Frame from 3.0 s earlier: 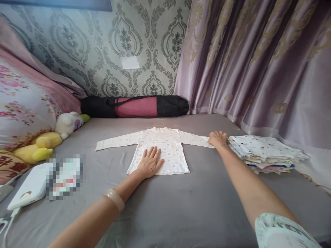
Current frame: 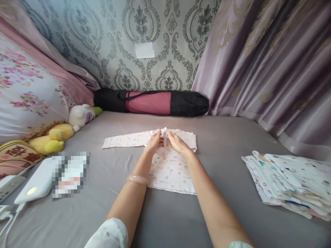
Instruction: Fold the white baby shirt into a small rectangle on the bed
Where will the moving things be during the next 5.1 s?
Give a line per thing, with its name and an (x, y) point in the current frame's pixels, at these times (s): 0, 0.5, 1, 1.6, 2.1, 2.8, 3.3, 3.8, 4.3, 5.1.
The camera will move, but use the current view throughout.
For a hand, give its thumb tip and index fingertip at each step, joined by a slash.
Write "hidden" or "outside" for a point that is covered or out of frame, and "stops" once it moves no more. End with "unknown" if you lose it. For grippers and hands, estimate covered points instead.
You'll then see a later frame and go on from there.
left hand: (161, 129)/(164, 134) (163, 136)/(165, 133) (160, 138)/(161, 132) (155, 140)/(158, 134) (165, 141)/(163, 135) (153, 137)/(152, 134) (150, 137)/(150, 133) (148, 136)/(147, 131) (145, 135)/(143, 132) (115, 140)/(103, 142)
right hand: (169, 131)/(165, 133) (191, 130)/(186, 129) (184, 139)/(186, 133) (183, 141)/(188, 135) (178, 139)/(186, 133) (181, 136)/(188, 132) (173, 136)/(177, 131) unknown

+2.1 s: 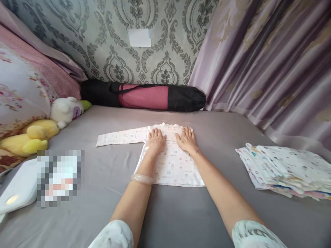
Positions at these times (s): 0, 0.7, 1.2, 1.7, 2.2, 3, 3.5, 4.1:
left hand: (164, 137)/(161, 131) (151, 133)/(151, 130) (149, 133)/(148, 130) (146, 132)/(145, 128) (143, 132)/(140, 128) (110, 138)/(97, 140) (108, 139)/(104, 138) (112, 114)/(116, 109)
right hand: (177, 135)/(184, 129) (180, 132)/(186, 127) (172, 132)/(175, 126) unknown

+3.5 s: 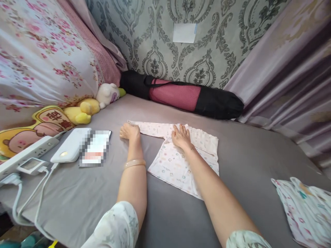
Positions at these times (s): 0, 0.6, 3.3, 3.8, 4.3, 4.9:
left hand: (134, 127)/(131, 124) (143, 105)/(147, 101) unknown
right hand: (174, 132)/(175, 126) (163, 132)/(170, 126) (199, 140)/(205, 136) (204, 141)/(209, 137) (195, 137)/(199, 132) (192, 137)/(196, 131)

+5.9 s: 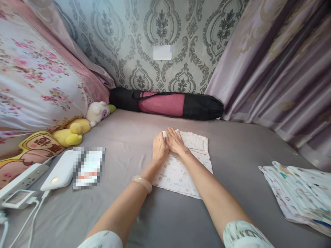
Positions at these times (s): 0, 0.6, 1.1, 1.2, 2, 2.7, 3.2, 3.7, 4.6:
left hand: (165, 140)/(164, 132) (172, 141)/(171, 134) (173, 144)/(172, 138) (174, 145)/(172, 138) (180, 154)/(181, 145) (175, 154)/(174, 144) (155, 172)/(151, 161) (158, 181)/(158, 172) (152, 178)/(156, 173)
right hand: (166, 138)/(166, 131) (175, 134)/(175, 128) (175, 136)/(175, 132) (180, 135)/(181, 129) (188, 153)/(186, 144) (196, 154)/(196, 145) (214, 186)/(212, 175) (214, 203)/(207, 194) (221, 196)/(211, 191)

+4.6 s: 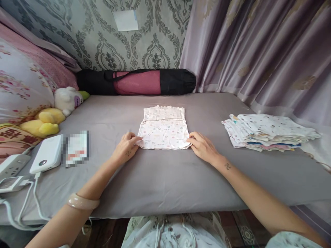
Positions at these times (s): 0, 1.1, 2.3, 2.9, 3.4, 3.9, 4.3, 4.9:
white patterned long-sleeve baby shirt: (164, 128) (168, 137) (168, 123) stops
left hand: (139, 143)/(142, 140) (138, 152)/(147, 150) (147, 115)/(148, 115) (150, 116)/(147, 112) (164, 122)/(162, 116) (163, 123)/(162, 117) (162, 123)/(159, 117) (155, 124)/(154, 117)
right hand: (193, 143)/(186, 142) (206, 151)/(191, 150) (187, 115)/(187, 115) (186, 113)/(187, 114) (166, 123)/(164, 115) (166, 122)/(168, 114) (171, 121)/(175, 114) (177, 122)/(179, 116)

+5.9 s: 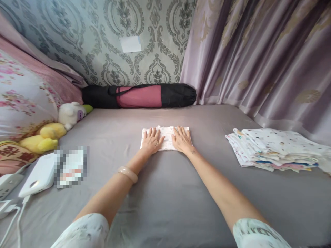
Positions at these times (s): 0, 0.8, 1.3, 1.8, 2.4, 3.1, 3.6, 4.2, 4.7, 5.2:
left hand: (163, 137)/(159, 129) (164, 139)/(163, 132) (150, 140)/(149, 134) (140, 138)/(141, 132) (135, 134)/(138, 131) (134, 135)/(136, 131) (138, 136)/(138, 131) (140, 137)/(139, 131) (141, 137)/(140, 132) (148, 140)/(150, 134)
right hand: (173, 135)/(174, 128) (170, 136)/(169, 129) (160, 137)/(163, 129) (152, 136)/(155, 129) (145, 138)/(146, 130) (144, 135)/(145, 129) (153, 135)/(155, 130) (161, 135)/(162, 129) (170, 136)/(171, 130) (179, 135)/(182, 129)

